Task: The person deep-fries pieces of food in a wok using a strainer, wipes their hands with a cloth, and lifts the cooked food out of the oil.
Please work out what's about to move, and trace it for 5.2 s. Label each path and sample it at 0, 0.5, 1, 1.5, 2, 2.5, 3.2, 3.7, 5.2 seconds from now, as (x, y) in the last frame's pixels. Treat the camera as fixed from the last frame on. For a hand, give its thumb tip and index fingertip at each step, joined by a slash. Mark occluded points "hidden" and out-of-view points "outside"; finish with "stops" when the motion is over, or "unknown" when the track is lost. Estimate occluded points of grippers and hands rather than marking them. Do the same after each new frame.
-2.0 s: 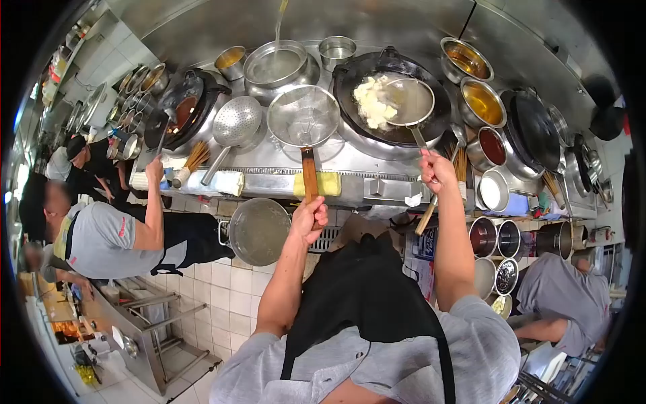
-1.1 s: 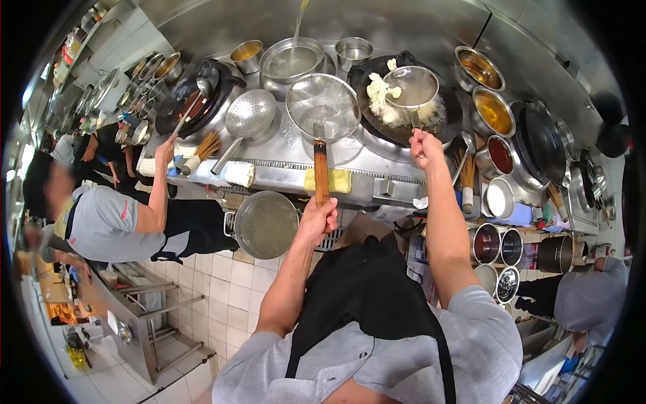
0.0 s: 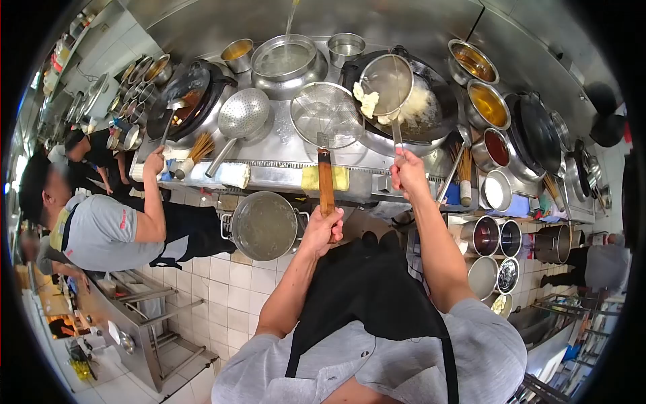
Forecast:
large mesh strainer with wooden handle: (326, 119) (331, 124) stops
mesh skimmer with metal handle: (387, 86) (402, 84) (399, 90) (367, 79) (434, 72) (405, 75) (383, 75) (414, 94) (434, 103)
right hand: (397, 160)/(396, 149) (428, 174)/(429, 159) (429, 168)/(427, 157) (415, 180)/(412, 169) (442, 134)/(440, 126) (415, 133)/(415, 127) (420, 171)/(420, 157) (434, 170)/(432, 160) (453, 170)/(449, 162)

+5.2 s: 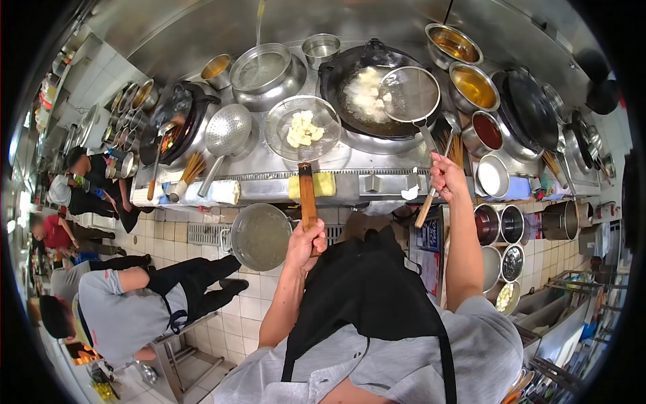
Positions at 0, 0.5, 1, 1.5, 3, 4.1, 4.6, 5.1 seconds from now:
large mesh strainer with wooden handle: (303, 132) (303, 132) (296, 131) (296, 129) (306, 132) (294, 120) stops
mesh skimmer with metal handle: (409, 95) (417, 71) (387, 91) (388, 90) (371, 85) (418, 95) (393, 97) (397, 91)
left hand: (321, 223)/(319, 222) (321, 223)/(317, 223) (319, 224)/(316, 224) (317, 220)/(314, 219) (322, 221)/(319, 221) (309, 192)/(309, 193) (304, 197)/(311, 198) (301, 191)/(309, 194)
right hand: (436, 163)/(433, 155) (444, 139)/(443, 129) (415, 144)/(411, 139) (442, 158)/(438, 149) (394, 156)/(392, 147) (428, 160)/(426, 152) (431, 161)/(427, 154) (438, 168)/(435, 158)

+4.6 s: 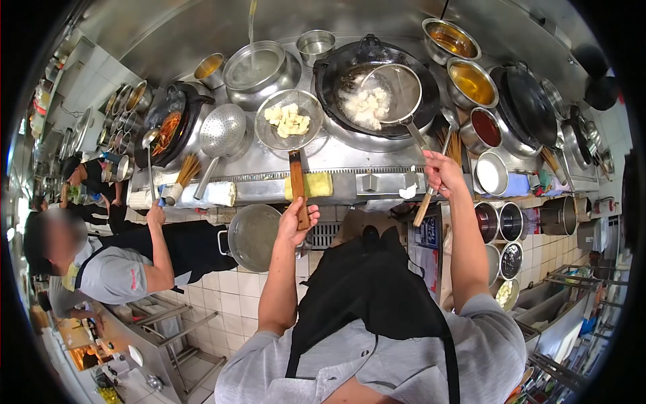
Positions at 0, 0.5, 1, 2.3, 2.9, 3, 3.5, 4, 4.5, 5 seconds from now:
large mesh strainer with wooden handle: (290, 123) (290, 123) (289, 122) (152, 118) (144, 95) (166, 93) (280, 117) (288, 118) stops
mesh skimmer with metal handle: (391, 95) (394, 89) (392, 74) (380, 60) (372, 68) (371, 65) (425, 63) (395, 84) (393, 99) (397, 95)
left hand: (300, 199)/(308, 200) (297, 193)/(306, 196) (309, 188)/(313, 186) (169, 151)/(170, 153) (167, 164)/(165, 165) (187, 174)/(185, 175) (293, 190)/(295, 184) (302, 194)/(315, 195) (309, 293)/(313, 294) (316, 310)/(319, 308)
right hand: (430, 161)/(425, 153) (437, 168)/(434, 158) (453, 162)/(449, 149) (417, 152)/(416, 139) (407, 155)/(409, 143) (405, 147)/(407, 135) (450, 135)/(447, 129) (422, 142)/(418, 136) (431, 175)/(428, 164) (433, 168)/(431, 155)

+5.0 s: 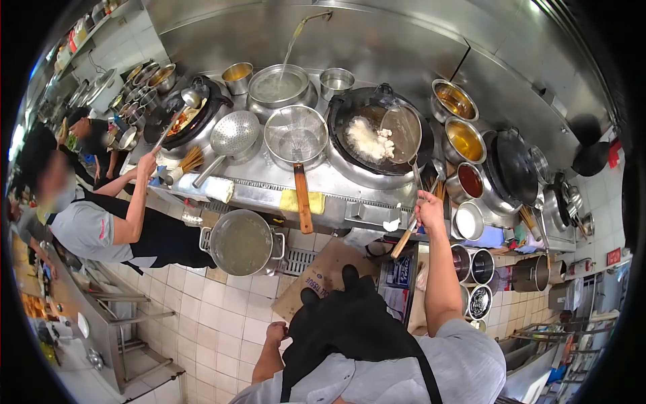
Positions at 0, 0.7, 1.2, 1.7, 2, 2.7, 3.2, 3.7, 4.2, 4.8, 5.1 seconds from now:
mesh skimmer with metal handle: (400, 135) (419, 128) (401, 116) (427, 108) (416, 111) (426, 115) (393, 99) (317, 92) (420, 121) (426, 134) (411, 138)
left hand: (283, 324)/(286, 323) (294, 306)/(295, 307) (289, 306)/(288, 305) (290, 324)/(292, 321) (286, 309)/(286, 309) (288, 325)/(287, 325) (286, 324)/(285, 323) (286, 335)/(289, 337) (275, 325)/(279, 327) (282, 307)/(281, 308) (284, 323)/(286, 324)
right hand: (419, 201)/(418, 191) (438, 203)/(438, 191) (414, 174)/(411, 166) (441, 165)/(440, 157) (429, 164)/(427, 158) (443, 170)/(441, 164) (415, 155)/(412, 148) (340, 144)/(340, 140) (427, 202)/(428, 191) (418, 191)/(419, 182) (413, 191)/(413, 185)

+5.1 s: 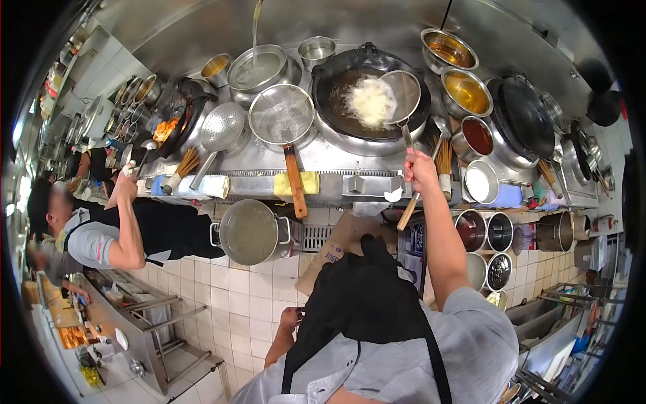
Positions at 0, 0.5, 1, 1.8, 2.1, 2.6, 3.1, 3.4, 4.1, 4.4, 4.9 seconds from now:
mesh skimmer with metal handle: (397, 98) (391, 103) (390, 101) (411, 84) (417, 79) (408, 79) (298, 103) (287, 123) (283, 71) (273, 72) (278, 127)
left hand: (297, 307)/(299, 308) (294, 289)/(295, 290) (295, 301)/(297, 298) (296, 299)/(297, 299) (295, 299)/(298, 297) (296, 298)/(298, 298) (299, 303)/(299, 302) (294, 304)/(295, 304) (305, 323)/(306, 326) (295, 302)/(299, 305) (277, 205)/(272, 207)
right hand: (408, 158)/(408, 151) (420, 171)/(417, 162) (423, 174)/(421, 164) (435, 166)/(434, 154) (439, 166)/(439, 153) (428, 166)/(428, 154) (337, 182)/(334, 172) (311, 175)/(308, 172) (302, 127)/(303, 115) (310, 148)/(307, 135) (302, 193)/(301, 196)

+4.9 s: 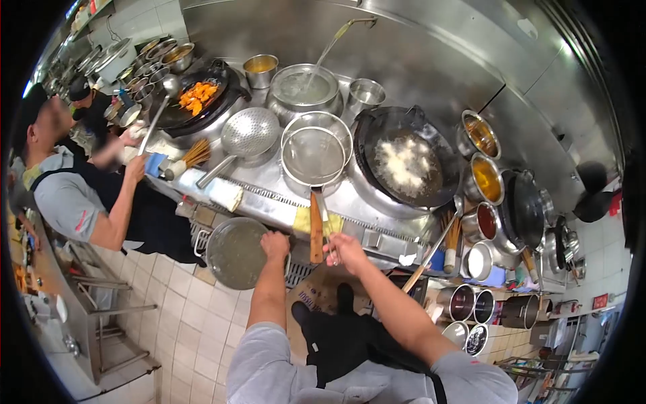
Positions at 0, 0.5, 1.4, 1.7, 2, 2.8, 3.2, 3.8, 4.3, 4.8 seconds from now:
white and blue cloth: hidden hidden hidden hidden hidden (368, 277) (368, 265) (374, 290) (375, 307) (393, 305)
left hand: (286, 237)/(279, 237) (285, 234)/(281, 238) (286, 236)/(280, 238) (286, 239)/(281, 239) (286, 239)/(281, 239) (303, 287)/(297, 277) (304, 317)/(299, 310) (368, 323)/(370, 322) (362, 329)/(360, 329) (383, 325)/(385, 327)
right hand: (333, 238)/(329, 239) (341, 252)/(337, 251) (350, 264)/(346, 268) (352, 269)/(348, 273) (353, 270)/(349, 275) (371, 279)/(378, 277) (369, 274)/(372, 273) (383, 301)/(376, 307) (381, 333)/(376, 330) (389, 323)/(377, 323)

